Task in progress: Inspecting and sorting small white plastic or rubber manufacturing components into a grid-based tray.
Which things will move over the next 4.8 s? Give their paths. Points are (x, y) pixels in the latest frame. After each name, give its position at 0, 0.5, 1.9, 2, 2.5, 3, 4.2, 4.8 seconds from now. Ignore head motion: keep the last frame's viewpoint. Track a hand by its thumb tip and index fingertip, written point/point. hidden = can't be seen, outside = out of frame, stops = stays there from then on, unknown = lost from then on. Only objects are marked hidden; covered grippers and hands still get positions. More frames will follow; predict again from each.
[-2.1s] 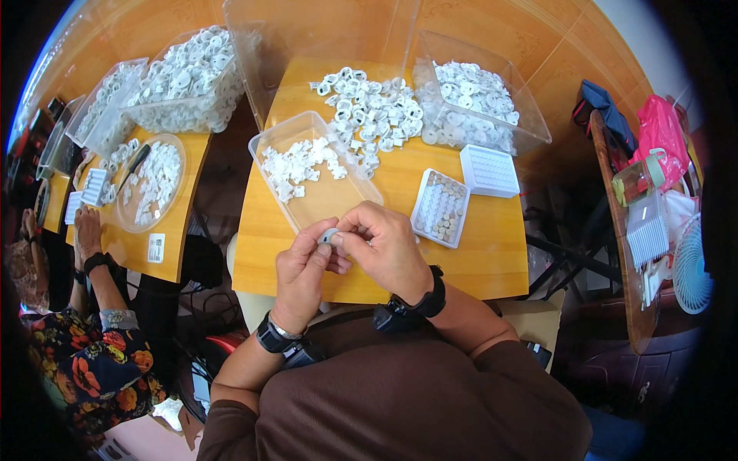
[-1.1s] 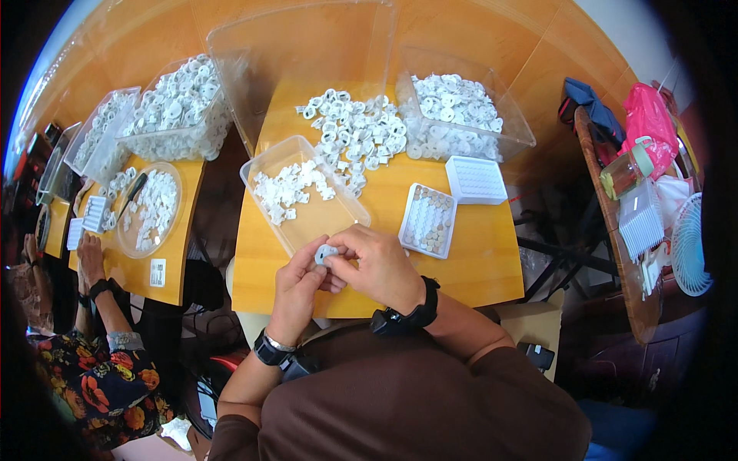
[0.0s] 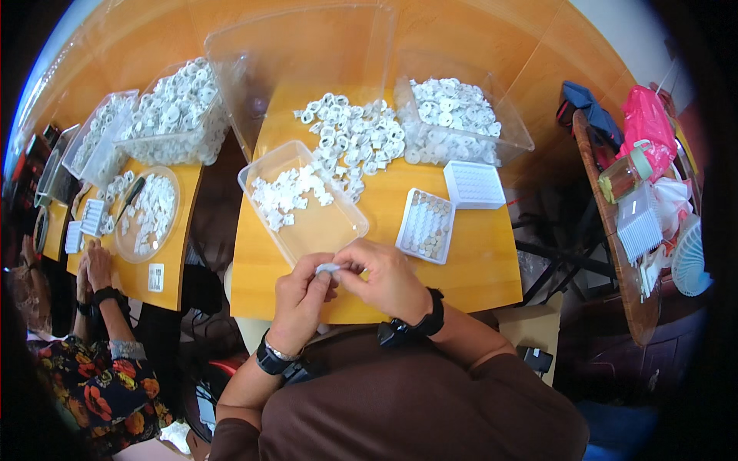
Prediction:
round white plastic housing: hidden hidden (363, 260) (361, 262) (346, 274) (337, 270) (334, 271) (341, 271)
left hand: (326, 276)/(332, 260) (311, 281)/(324, 271) (322, 283)/(324, 251) (324, 282)/(329, 253) (333, 274)/(348, 261) (322, 271)/(335, 263) (318, 268)/(331, 263) (326, 273)/(339, 265)
right hand: (338, 270)/(342, 262) (335, 282)/(333, 277) (368, 257)/(373, 254) (369, 257)/(372, 255) (359, 265)/(360, 263) (433, 207)/(432, 208) (434, 208)/(436, 208) (354, 274)/(358, 271)

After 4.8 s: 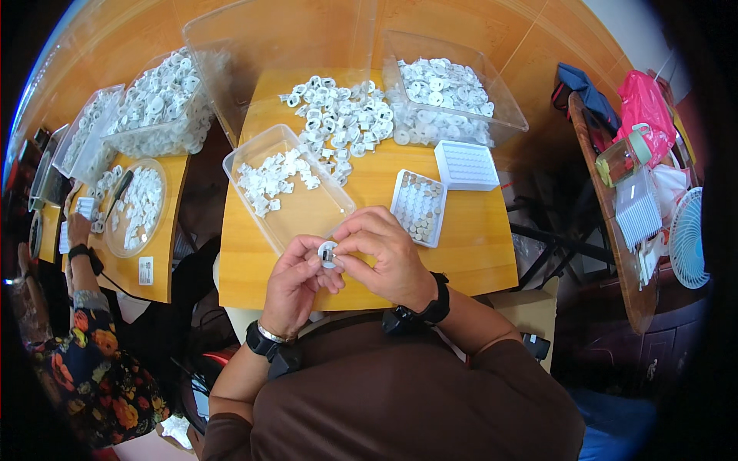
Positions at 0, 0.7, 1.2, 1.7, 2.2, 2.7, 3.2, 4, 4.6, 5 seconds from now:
round white plastic housing: (329, 254) (324, 259) (331, 258) (328, 258) (329, 256) (331, 255) (334, 259) (338, 267) (341, 271) (267, 246)
left hand: (313, 256)/(326, 247) (312, 261)/(324, 252) (316, 257)/(327, 249) (312, 258)/(326, 250) (315, 257)/(326, 249) (323, 260)/(331, 250) (322, 262)/(334, 251) (324, 270)/(333, 259) (331, 274)/(338, 265) (252, 251)/(263, 242)
right hand: (342, 257)/(346, 253) (392, 221)/(395, 216) (426, 218)/(427, 212) (419, 210)/(423, 207) (344, 254)/(347, 247) (342, 258)/(343, 255) (341, 260)/(346, 257) (342, 267)/(346, 264) (348, 270)/(350, 267) (296, 209)/(299, 203)

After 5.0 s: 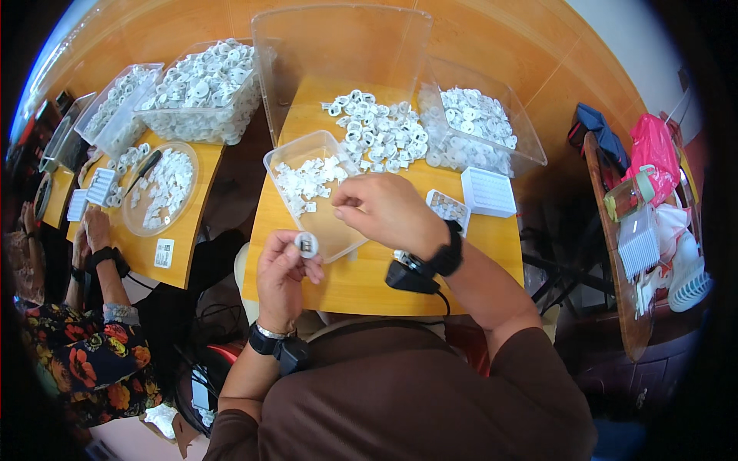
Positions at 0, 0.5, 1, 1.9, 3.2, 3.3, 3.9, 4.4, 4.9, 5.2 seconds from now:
round white plastic housing: (306, 244) (279, 244) (286, 245) (331, 253) (338, 254) (338, 254) (339, 252) (344, 247) (351, 249) (351, 247)
left hand: (292, 247)/(302, 239) (264, 245)/(275, 240) (270, 244)/(281, 239) (314, 251)/(328, 246) (324, 254)/(335, 247) (325, 254)/(336, 246) (325, 252)/(337, 243) (336, 256)/(345, 235) (347, 266)/(349, 233) (345, 265)/(345, 227)
right hand: (340, 212)/(342, 207) (317, 220)/(320, 212) (320, 220)/(322, 216) (346, 245)/(340, 241) (353, 251)/(352, 246) (353, 249)/(353, 244) (353, 252)/(350, 244) (354, 247)/(358, 238) (357, 250)/(358, 246) (360, 248)/(359, 234)

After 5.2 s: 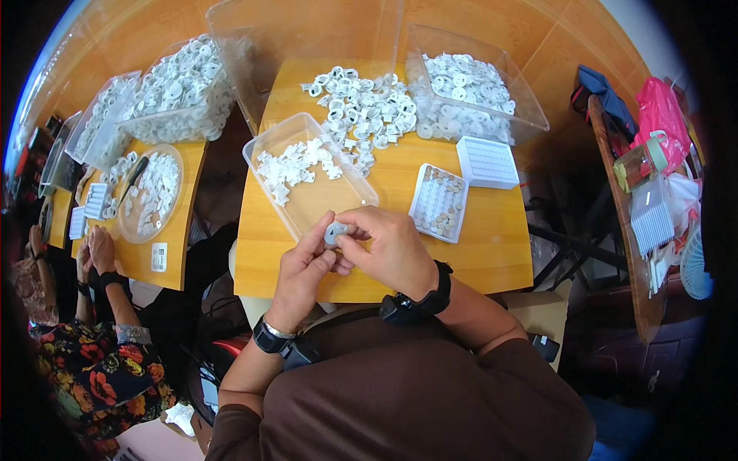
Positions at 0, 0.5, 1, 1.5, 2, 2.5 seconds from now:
round white plastic housing: (336, 234) (343, 234) (336, 240) (324, 251) (337, 239) hidden
left hand: (332, 253)/(330, 213) (336, 262)/(337, 218) (331, 254)/(336, 223) (321, 253)/(331, 241) (324, 250)/(332, 223) (167, 298)/(145, 149)
right hand: (344, 234)/(342, 220) (347, 242)/(349, 230) (349, 240)/(344, 229) (335, 259)/(336, 245) (347, 238)/(351, 230) (533, 59)/(533, 55)

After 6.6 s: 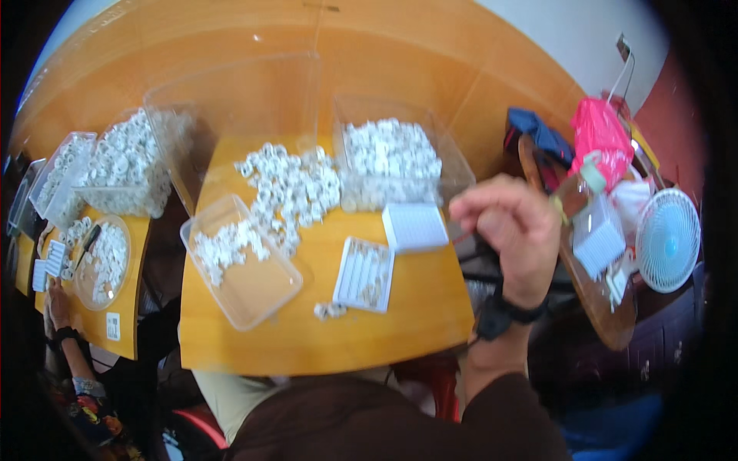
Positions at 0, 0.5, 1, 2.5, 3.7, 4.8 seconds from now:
round white plastic housing: hidden hidden hidden (299, 223) (276, 255) (274, 257)
right hand: (481, 218)/(470, 203) (375, 258)/(373, 255) (377, 274)/(377, 274) (305, 225)/(303, 223) (289, 247)/(285, 241) (353, 249)/(353, 247)

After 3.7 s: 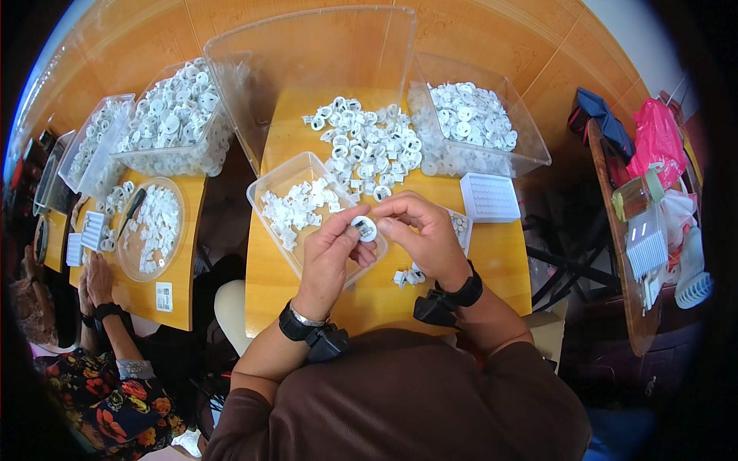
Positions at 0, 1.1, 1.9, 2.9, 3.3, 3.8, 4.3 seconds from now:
round white plastic housing: (363, 228) (367, 233) (375, 239) (389, 253) (386, 250) (383, 246) (378, 257)
left hand: (353, 229)/(367, 209) (352, 237)/(364, 225) (363, 241)/(371, 230) (379, 258)/(385, 244) unknown
right hand: (382, 223)/(377, 214) (443, 226)/(441, 223) (436, 246)/(438, 241) (433, 245)/(434, 236) (447, 264)/(449, 262) (453, 246)/(454, 243) (389, 251)/(381, 246)

